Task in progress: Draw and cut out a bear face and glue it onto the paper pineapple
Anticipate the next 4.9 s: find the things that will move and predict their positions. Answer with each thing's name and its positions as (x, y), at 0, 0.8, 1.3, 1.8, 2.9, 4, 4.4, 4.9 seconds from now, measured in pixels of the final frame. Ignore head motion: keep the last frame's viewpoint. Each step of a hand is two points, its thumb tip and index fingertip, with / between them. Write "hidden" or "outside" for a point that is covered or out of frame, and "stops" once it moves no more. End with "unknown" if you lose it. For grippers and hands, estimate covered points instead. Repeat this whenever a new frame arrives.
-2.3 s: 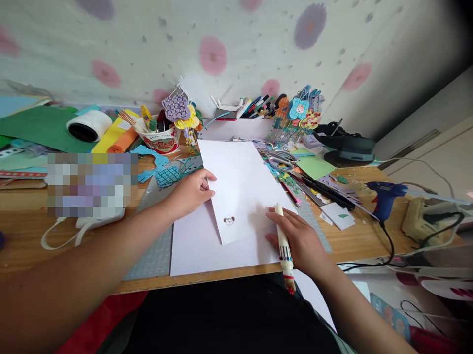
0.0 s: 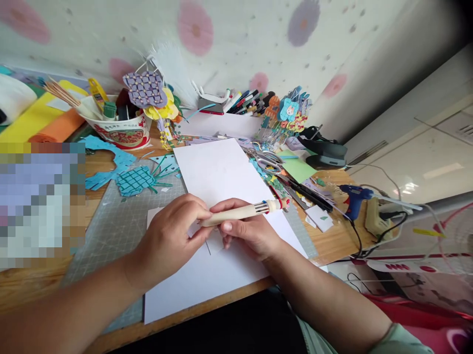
cream multicolor ballpoint pen: (245, 211) (259, 205) (257, 211) stops
left hand: (210, 219)/(210, 223) (226, 264)/(231, 273) (230, 275)/(233, 268) (232, 278)/(232, 268) stops
right hand: (222, 227)/(216, 213) (229, 212)/(240, 212) (222, 219)/(233, 221) stops

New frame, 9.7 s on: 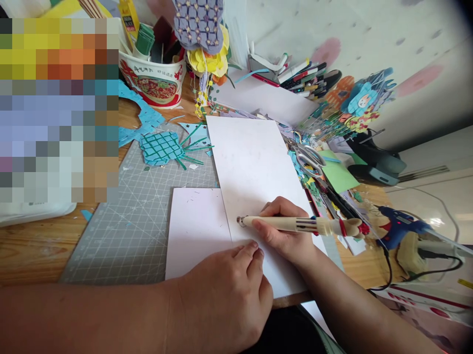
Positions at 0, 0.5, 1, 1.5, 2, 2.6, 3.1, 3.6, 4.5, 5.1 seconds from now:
cream multicolor ballpoint pen: (301, 225) (308, 215) (301, 222) (300, 222) (301, 223) (301, 224) (301, 223) (308, 219) (303, 223) (329, 205)
right hand: (253, 222)/(265, 226) (262, 215)/(273, 218) (253, 221)/(265, 224) (253, 222)/(266, 226) (252, 222)/(266, 226) (252, 222)/(265, 226) (254, 221)/(266, 225) (260, 218)/(273, 223) (256, 220)/(269, 225) (301, 192)/(300, 204)

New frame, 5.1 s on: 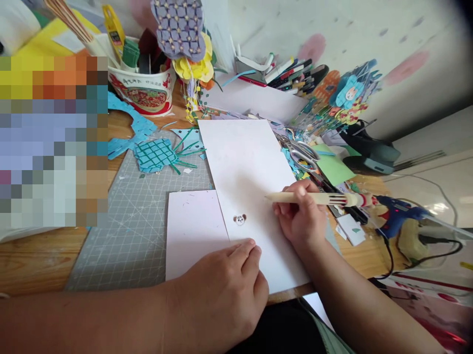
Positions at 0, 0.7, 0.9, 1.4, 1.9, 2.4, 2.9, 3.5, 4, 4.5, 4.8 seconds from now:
cream multicolor ballpoint pen: (319, 199) (298, 207) (296, 208) (297, 208) (297, 210) (295, 212) (293, 213) (292, 214) (295, 209) (295, 208) (299, 206)
right hand: (292, 188)/(293, 200) (255, 206)/(269, 216) (253, 207)/(266, 217) (253, 208)/(267, 218) (251, 214)/(266, 221) (249, 218)/(264, 224) (245, 221)/(260, 224) (245, 217)/(260, 221) (251, 209)/(265, 217) (250, 208)/(264, 216) (256, 206)/(269, 214)

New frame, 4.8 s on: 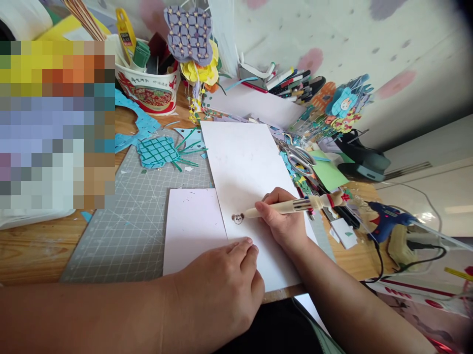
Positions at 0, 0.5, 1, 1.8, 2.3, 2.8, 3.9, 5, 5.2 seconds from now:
cream multicolor ballpoint pen: (296, 206) (293, 206) (293, 207) (296, 211) (288, 212) (286, 214) (291, 211) (291, 209) (304, 202)
right hand: (254, 204)/(266, 213) (252, 204)/(265, 213) (253, 208)/(266, 217) (252, 209)/(264, 217) (245, 211)/(259, 218) (240, 215)/(253, 219) (247, 212)/(261, 220) (250, 210)/(264, 219) (272, 193)/(279, 203)

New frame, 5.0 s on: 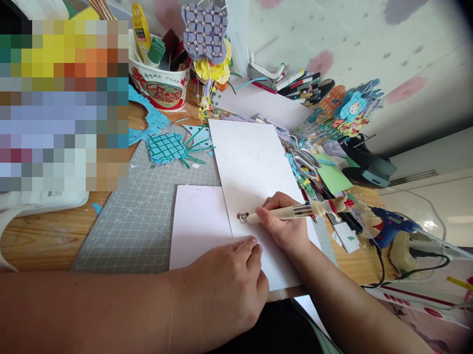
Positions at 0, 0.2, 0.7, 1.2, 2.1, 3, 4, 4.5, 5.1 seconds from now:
cream multicolor ballpoint pen: (298, 210) (311, 203) (360, 244) (294, 262) (304, 291) (313, 304) (321, 229) (312, 228) (310, 229)
left hand: (253, 288)/(255, 274) (251, 286)/(254, 274) (241, 239)/(238, 237) (224, 273)/(237, 241) outside/(341, 346) (340, 297)/(316, 272) (244, 283)/(256, 261) (246, 282)/(255, 256) (240, 281)/(255, 258)
right hand: (256, 209)/(270, 218) (279, 193)/(285, 203) (329, 211)/(326, 192) (285, 246)/(280, 224) (281, 234)/(278, 223) outside/(276, 343) (281, 221)/(287, 222) (267, 218)/(277, 229) (265, 218)/(276, 230)

